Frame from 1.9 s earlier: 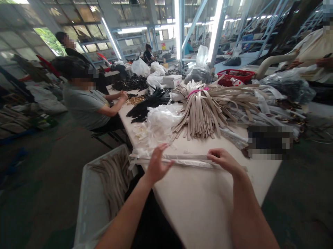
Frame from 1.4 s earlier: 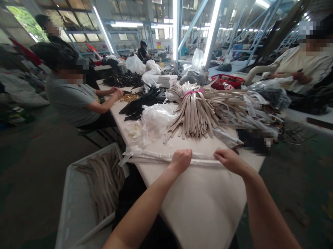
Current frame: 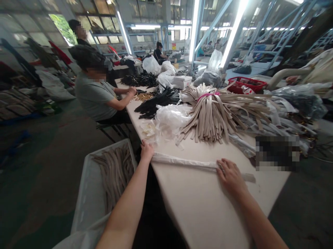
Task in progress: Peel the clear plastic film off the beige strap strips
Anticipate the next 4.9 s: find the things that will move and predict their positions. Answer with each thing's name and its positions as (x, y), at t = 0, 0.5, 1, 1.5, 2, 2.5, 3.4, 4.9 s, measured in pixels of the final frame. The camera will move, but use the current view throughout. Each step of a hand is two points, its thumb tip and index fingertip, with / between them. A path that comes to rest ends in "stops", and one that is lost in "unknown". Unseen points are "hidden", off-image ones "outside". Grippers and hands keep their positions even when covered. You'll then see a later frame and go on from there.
left hand: (150, 144)/(144, 141) (183, 156)/(184, 150) (202, 165)/(203, 164) (210, 167)/(210, 167) (212, 168)/(213, 168) (213, 168)/(212, 165) (205, 156)/(207, 157) unknown
right hand: (219, 169)/(217, 161) (223, 169)/(220, 163) (236, 170)/(232, 167) (236, 171)/(233, 167) (225, 171)/(223, 165) (235, 171)/(232, 170) (214, 162)/(214, 153) (223, 153)/(223, 155)

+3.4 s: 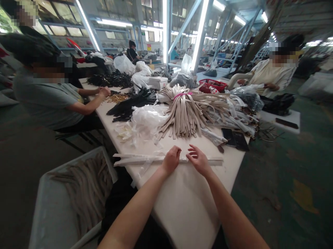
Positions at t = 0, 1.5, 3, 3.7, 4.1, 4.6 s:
clear plastic film sleeve: hidden (158, 151) (140, 155) (140, 155) (143, 153) (144, 152)
right hand: (188, 156)/(188, 148) (195, 147)/(196, 149) (183, 131)/(184, 132) (185, 136)/(187, 136) (186, 133)/(188, 135) (181, 140)/(184, 142)

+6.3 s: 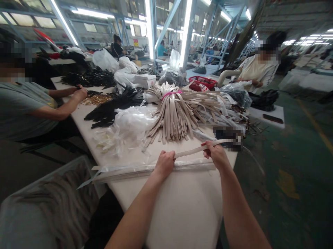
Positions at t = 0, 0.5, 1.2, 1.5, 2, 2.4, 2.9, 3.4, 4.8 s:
clear plastic film sleeve: (125, 169) (127, 168) (128, 166) (127, 167) (132, 165) (136, 164) (136, 162) (140, 163) (144, 176)
beige strap strip: (216, 143) (202, 150) (182, 158) (177, 157) (173, 159) (173, 157) (169, 157) (162, 160) (162, 173)
left hand: (175, 158)/(175, 159) (174, 158)/(176, 156) (176, 158)/(177, 156) (173, 159)/(176, 155) (173, 159)/(172, 152) (175, 160)/(174, 156) (170, 159)/(170, 158) (179, 161)/(180, 160) (181, 176)/(185, 167)
right hand: (205, 141)/(201, 145) (189, 152)/(189, 152) (200, 149)/(195, 147) (194, 152)/(193, 150) (198, 150)/(197, 151) (194, 151)/(191, 151) (198, 150)/(195, 150) (200, 150)/(195, 150) (147, 154)/(151, 153)

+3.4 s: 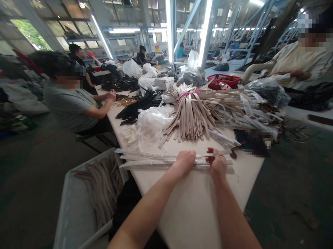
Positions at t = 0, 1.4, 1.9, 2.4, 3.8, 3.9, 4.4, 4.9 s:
clear plastic film sleeve: (156, 156) (159, 168) (165, 169) (171, 171) (176, 169) stops
beige strap strip: (176, 156) (176, 168) (181, 169) (188, 171) (185, 170) stops
clear plastic film sleeve: hidden hidden hidden (156, 146) (174, 138) (172, 139) (165, 143) (166, 145)
left hand: (192, 158)/(193, 158) (194, 172)/(198, 165) unknown
right hand: (214, 149)/(209, 149) (163, 149)/(167, 148) (168, 151)/(168, 150) (176, 145)/(179, 149) (212, 138)/(211, 140) (207, 139)/(206, 142) (204, 142)/(203, 143) (203, 143)/(202, 143)

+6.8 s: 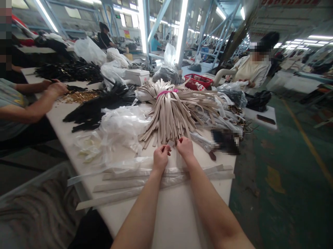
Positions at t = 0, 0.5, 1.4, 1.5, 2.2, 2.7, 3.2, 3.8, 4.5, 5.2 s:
clear plastic film sleeve: (120, 166) (122, 165) (128, 158) (128, 158) (127, 158) (127, 158) (127, 158) (128, 159) (124, 165) (136, 172)
beige strap strip: (176, 121) (177, 126) (182, 128) (184, 129) (182, 129) (182, 130) (182, 130) (180, 130) (187, 132) (216, 156)
left hand: (170, 146)/(171, 148) (174, 148)/(172, 151) (175, 148)/(176, 153) (176, 148)/(176, 153) (174, 147)/(174, 154) (175, 147)/(174, 155) (172, 146)/(173, 154) (176, 148)/(175, 154) (181, 159)/(179, 165) (192, 191)/(187, 184)
right hand: (178, 141)/(179, 143) (180, 147)/(180, 138) (184, 141)/(187, 137) (185, 141)/(188, 136) (182, 142)/(186, 136) (182, 141)/(186, 136) (181, 143)/(185, 137) (179, 144)/(182, 137) (184, 145)/(182, 146) (205, 169)/(205, 170)

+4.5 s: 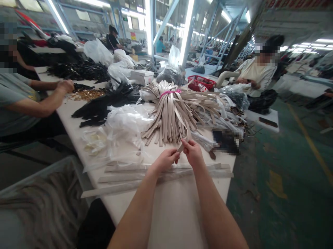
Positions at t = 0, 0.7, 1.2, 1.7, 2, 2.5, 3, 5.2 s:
clear plastic film sleeve: (127, 158) (139, 165) (138, 171) (145, 179) (145, 185) (143, 196) (151, 191) (125, 185)
beige strap strip: (187, 129) (215, 152) (218, 160) (208, 165) (205, 167) (191, 176) (189, 183) (181, 174)
left hand: (181, 154)/(179, 161) (190, 184)/(186, 178) (182, 180)/(183, 176) (182, 178)/(185, 174) (180, 178)/(183, 172) (178, 180)/(182, 173) (168, 192)/(173, 172) (70, 193)/(73, 186)
right hand: (184, 142)/(183, 142) (203, 164)/(203, 165) (203, 171)/(198, 168) (196, 173)/(194, 175) (198, 171)/(196, 172) (196, 175)/(196, 175) (202, 183)/(200, 178) (206, 171)/(207, 167)

